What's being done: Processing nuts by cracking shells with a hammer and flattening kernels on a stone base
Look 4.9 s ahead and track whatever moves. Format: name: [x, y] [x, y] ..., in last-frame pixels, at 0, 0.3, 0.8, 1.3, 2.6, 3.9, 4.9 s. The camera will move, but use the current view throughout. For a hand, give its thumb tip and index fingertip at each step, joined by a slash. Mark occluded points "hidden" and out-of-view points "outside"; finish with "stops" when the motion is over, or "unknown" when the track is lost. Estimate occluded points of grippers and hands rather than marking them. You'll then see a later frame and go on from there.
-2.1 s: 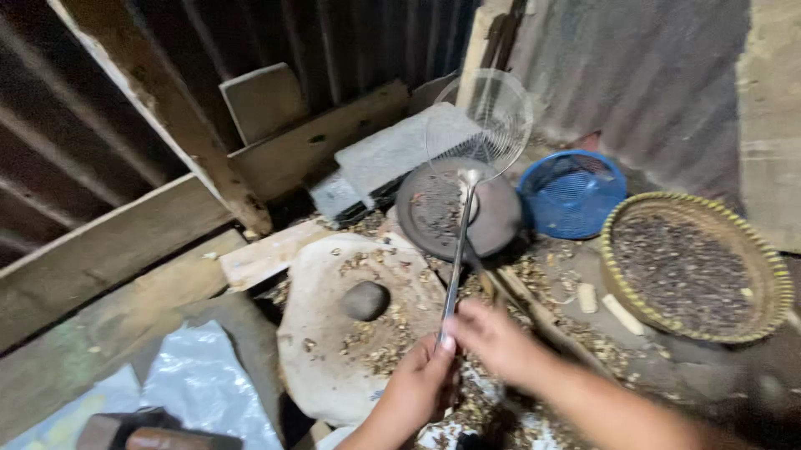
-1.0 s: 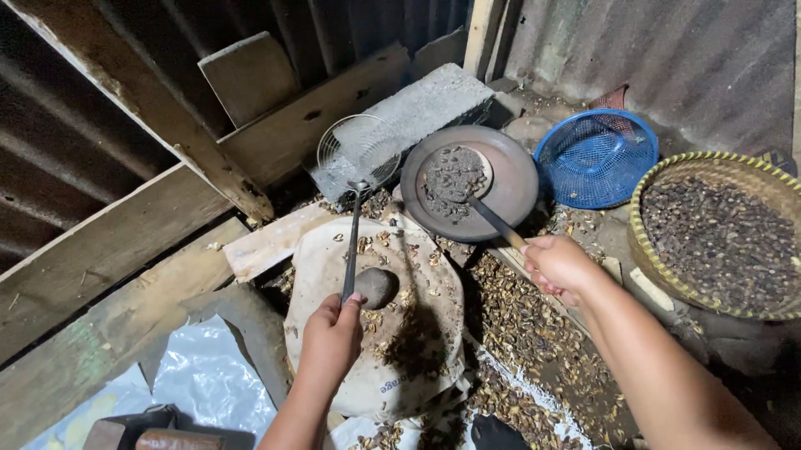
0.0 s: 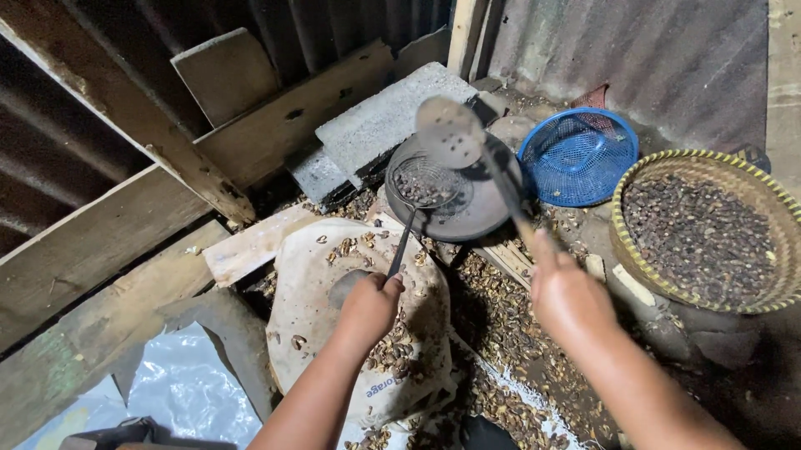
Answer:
wire mesh strainer with long metal handle: [416, 207] [408, 178] [403, 158] [405, 162] [427, 216] [451, 198] [462, 160]
perforated metal ladle with wooden handle: [491, 170] [515, 200] [467, 218] [465, 216] [535, 171] [660, 238] [660, 238]
batch of dark roasted nuts: [422, 188] [418, 159] [416, 139] [418, 142] [438, 189] [441, 181] [448, 130]
left hand: [396, 279]/[393, 292] [393, 266]/[386, 275] [384, 249]/[377, 259] [376, 251]/[378, 266] [407, 287]/[411, 301] [345, 351]/[320, 325] [346, 350]/[324, 321]
right hand: [543, 266]/[536, 223] [568, 257]/[564, 249] [536, 251]/[519, 264] [533, 267]/[521, 255] [580, 289]/[567, 237] [516, 279]/[508, 259] [536, 268]/[528, 242]

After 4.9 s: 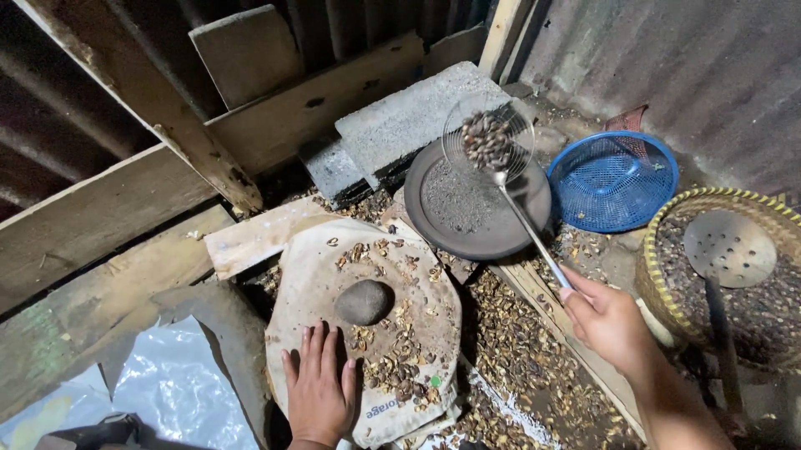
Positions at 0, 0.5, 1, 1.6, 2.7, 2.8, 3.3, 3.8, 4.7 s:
wire mesh strainer with long metal handle: [499, 176] [484, 212] [470, 236] stops
round gray pounding stone: [364, 302] [364, 302] [364, 302] [364, 302] [432, 321] [420, 327] [386, 325] [386, 318] [387, 331]
batch of dark roasted nuts: [487, 141] [473, 188] [455, 214] stops
left hand: [353, 362]/[331, 329] [373, 376]/[356, 339] [453, 424]/[452, 379] [384, 340]/[392, 317] [355, 350]/[349, 344] [366, 348]/[357, 344] [351, 350]/[347, 339] [363, 340]/[358, 336] [371, 346]/[363, 339]
right hand: [565, 300]/[558, 270] [564, 313]/[551, 288] [477, 213]/[480, 215] [450, 201]/[455, 192] [427, 336]/[421, 305] [413, 342]/[412, 309] [378, 336]/[373, 308] [372, 335]/[371, 306] [382, 350]/[375, 319]

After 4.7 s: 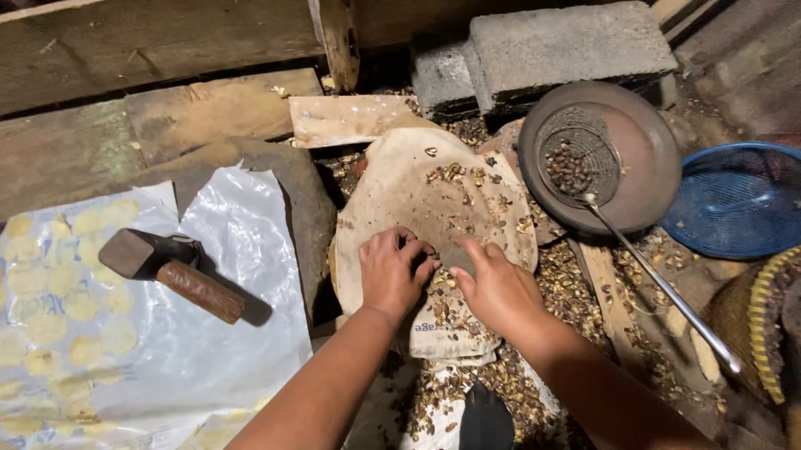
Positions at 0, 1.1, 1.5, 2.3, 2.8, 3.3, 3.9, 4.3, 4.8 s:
round gray pounding stone: [458, 256] [436, 250] [448, 239] [430, 251] [434, 252] [433, 242] [418, 245] [428, 240] [399, 252]
left hand: [433, 265]/[427, 254] [408, 259]/[405, 245] [403, 254]/[400, 246] [402, 265]/[398, 241] [413, 257]/[402, 252] [395, 265]/[396, 247] [397, 256]/[394, 244] [383, 254]/[383, 247] [377, 257]/[375, 241]
right hand: [456, 272]/[455, 240] [442, 261]/[438, 231] [446, 254]/[448, 222] [433, 266]/[423, 238] [435, 261]/[432, 235] [424, 257]/[433, 226] [421, 255]/[416, 228] [424, 252]/[429, 221] [399, 262]/[388, 238]

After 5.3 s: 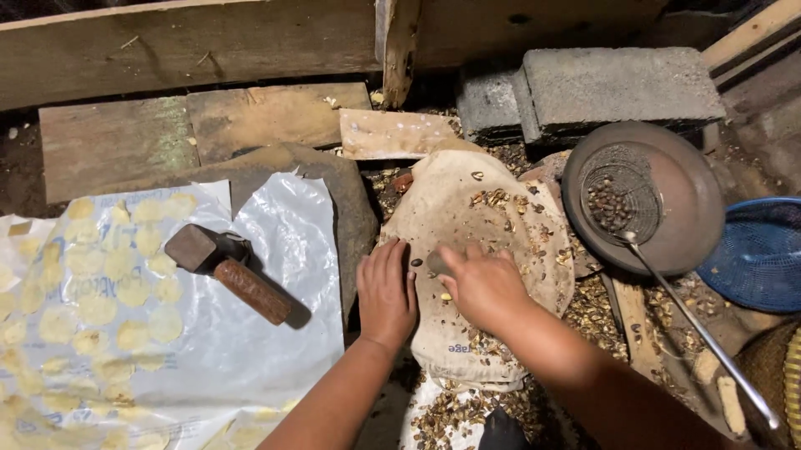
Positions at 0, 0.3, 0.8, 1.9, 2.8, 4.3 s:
round gray pounding stone: [446, 262] [424, 253] [424, 256] [497, 233] stops
handful of pale nut kernels: hidden hidden hidden [459, 290] [479, 304] [417, 278]
left hand: [412, 270]/[403, 240] [393, 274]/[384, 237] [410, 274]/[393, 240] [446, 274]/[437, 267] [476, 296]/[475, 300] [422, 285]/[416, 274]
right hand: [445, 279]/[441, 253] [424, 269]/[423, 238] [421, 273]/[416, 247] [495, 289]/[496, 282] [489, 307]/[486, 299] [470, 289]/[461, 277]

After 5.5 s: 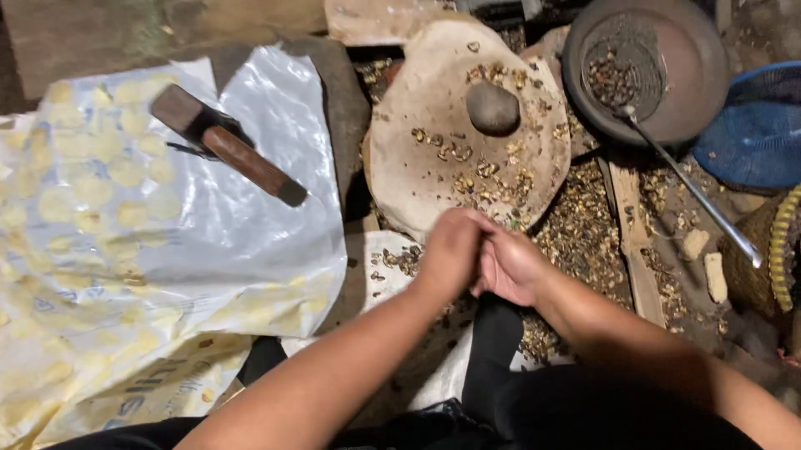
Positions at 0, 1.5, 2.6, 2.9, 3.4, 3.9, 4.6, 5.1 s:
square-headed hammer with wooden handle: [210, 132] [210, 132] [187, 138] [245, 128] outside [262, 81] [252, 111] [246, 91]
handful of pale nut kernels: hidden [511, 277] [12, 144] hidden hidden hidden hidden hidden
left hand: [470, 219]/[490, 230] [488, 261]/[497, 270] outside [199, 140]/[205, 130] [254, 103]/[249, 100] [215, 122]/[211, 119] [155, 141]/[152, 127] [201, 136]/[190, 131]
right hand: [481, 211]/[462, 241] [528, 280]/[513, 275] [212, 176]/[225, 157] [255, 157]/[274, 151] [246, 17]/[257, 84] [267, 106]/[301, 100] [252, 134]/[283, 109] [250, 121]/[284, 120]

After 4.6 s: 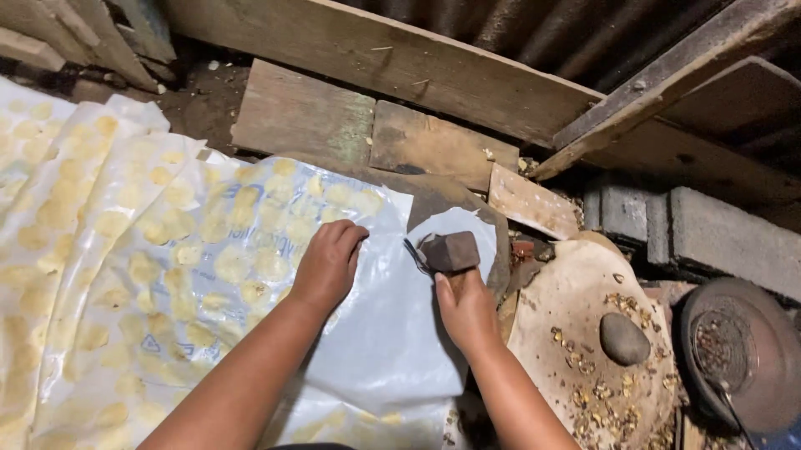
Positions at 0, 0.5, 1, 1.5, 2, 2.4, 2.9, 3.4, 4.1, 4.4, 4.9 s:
square-headed hammer with wooden handle: [451, 259] [460, 246] [453, 266] [453, 253] [425, 264] [421, 258] [433, 278] [470, 191] [412, 207] [439, 163] [377, 216]
left hand: [360, 246]/[365, 235] [393, 255]/[389, 249] [380, 261]/[375, 234] [377, 252]/[380, 249] [356, 252]/[354, 234] [355, 253]/[351, 238] [357, 242]/[354, 239] [393, 225]/[391, 222] [329, 248]/[335, 237] [362, 235]/[360, 205] [334, 290]/[332, 278]
right hand: [442, 277]/[465, 261] [450, 269]/[468, 273] [441, 288]/[463, 291] [441, 277]/[461, 283] [420, 285]/[438, 283] [412, 281]/[430, 283] [427, 305]/[447, 289] [459, 223]/[464, 215] [403, 233]/[424, 237] [419, 191]/[433, 220] [372, 245]/[393, 244]

